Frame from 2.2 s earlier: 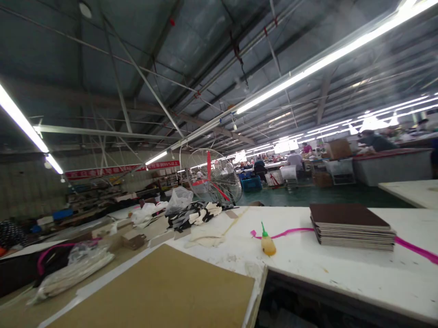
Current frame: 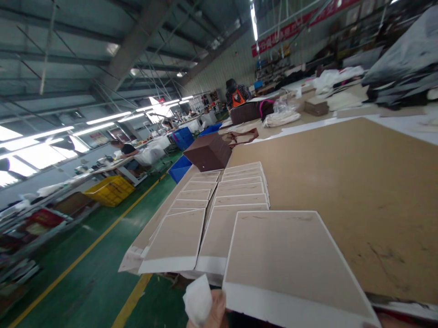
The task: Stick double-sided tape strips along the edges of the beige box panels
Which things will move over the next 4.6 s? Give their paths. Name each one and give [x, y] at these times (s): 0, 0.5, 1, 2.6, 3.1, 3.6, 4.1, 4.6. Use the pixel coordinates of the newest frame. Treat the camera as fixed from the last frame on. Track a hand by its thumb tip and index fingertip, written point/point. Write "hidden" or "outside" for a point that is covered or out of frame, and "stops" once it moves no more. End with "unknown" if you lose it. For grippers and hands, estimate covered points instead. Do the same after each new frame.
beige box panel with white border: hidden [360, 275] [369, 268] stops
bunch of white tape strips: hidden [279, 282] [305, 280] [288, 282] [283, 265] [286, 266] [283, 266] [279, 263]
white tape strip: hidden hidden hidden outside [337, 223] [332, 225] [332, 224] [340, 219]

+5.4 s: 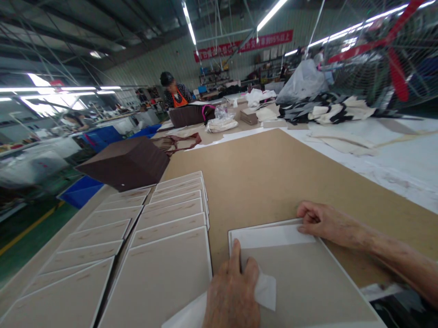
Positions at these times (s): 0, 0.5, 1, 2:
right hand: [299, 228]/[302, 221] [298, 225]/[300, 218] [298, 226]/[301, 220] [313, 259]/[310, 223]

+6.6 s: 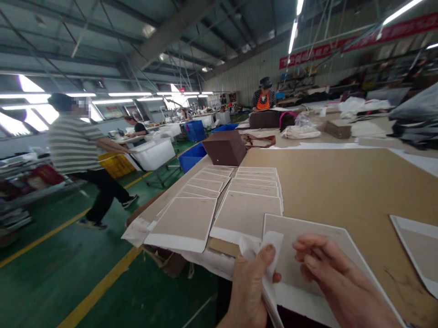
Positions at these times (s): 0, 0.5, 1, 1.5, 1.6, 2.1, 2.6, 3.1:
bunch of white tape strips: [261, 273] [250, 265] [266, 248] [240, 247] [242, 247] [239, 250] [241, 247] [237, 243]
white tape strip: hidden [323, 286] [307, 282] [322, 238] [315, 231] [301, 228] [299, 227] [304, 230]
left hand: [273, 247]/[268, 245] [279, 260]/[268, 263] [289, 260]/[279, 266] [261, 240]/[270, 239] [265, 239]/[272, 239] [266, 240]/[270, 238] [266, 241]/[270, 238] [258, 241]/[268, 241]
right hand: [301, 255]/[291, 245] [314, 238]/[314, 255] [308, 274]/[309, 290] [317, 228]/[323, 246] [304, 220]/[312, 236] [289, 219]/[299, 231] [291, 218]/[297, 230] [339, 232]/[343, 237]

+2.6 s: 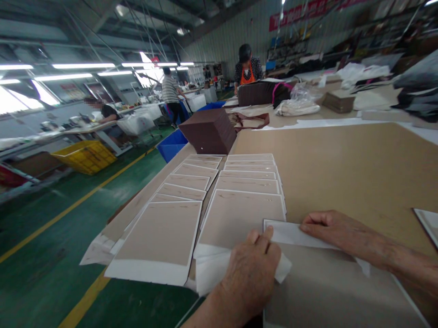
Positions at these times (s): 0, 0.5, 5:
beige box panel with white border: [237, 220] [237, 220] [253, 239]
bunch of white tape strips: [236, 272] [231, 264] [217, 244]
left hand: [270, 261]/[274, 254] [258, 260]/[270, 255] [207, 256]/[216, 237]
right hand: [299, 226]/[306, 238] [361, 241]/[362, 244] [294, 253]/[287, 236]

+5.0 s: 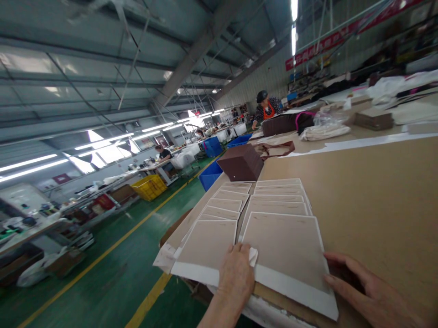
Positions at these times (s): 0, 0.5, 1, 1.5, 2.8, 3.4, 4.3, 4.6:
beige box panel with white border: [286, 257] [360, 317] [360, 322] stops
bunch of white tape strips: [253, 257] [283, 319] [310, 305] [345, 317] [282, 297] [269, 295] [272, 296] [272, 297]
white tape strip: hidden hidden hidden hidden [427, 271] [346, 278] [342, 274] [337, 267]
left hand: [244, 265]/[251, 251] outside/[289, 308] [336, 294]/[345, 299] [363, 295]/[374, 307] [277, 298]/[295, 281] [294, 284]/[300, 285] [294, 288]/[299, 282] [295, 288]/[297, 286]

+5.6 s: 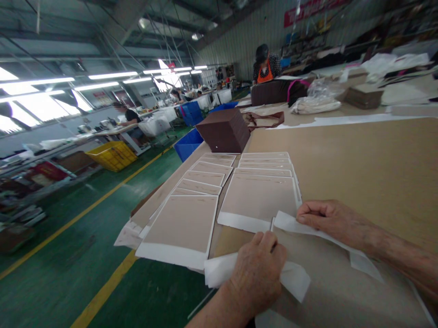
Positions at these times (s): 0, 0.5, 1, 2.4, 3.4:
bunch of white tape strips: [253, 274] [253, 275] [255, 273] [247, 269] [243, 262]
white tape strip: [325, 238] [323, 244] [327, 244] [331, 244] [331, 244]
left hand: [275, 264]/[280, 261] [276, 265]/[280, 261] [275, 266]/[284, 255] [261, 258]/[274, 259] [265, 255]/[278, 246]
right hand: [296, 219]/[303, 228] [294, 225]/[300, 234] [300, 227]/[300, 228] [390, 247]/[377, 232] [315, 290]/[310, 242]

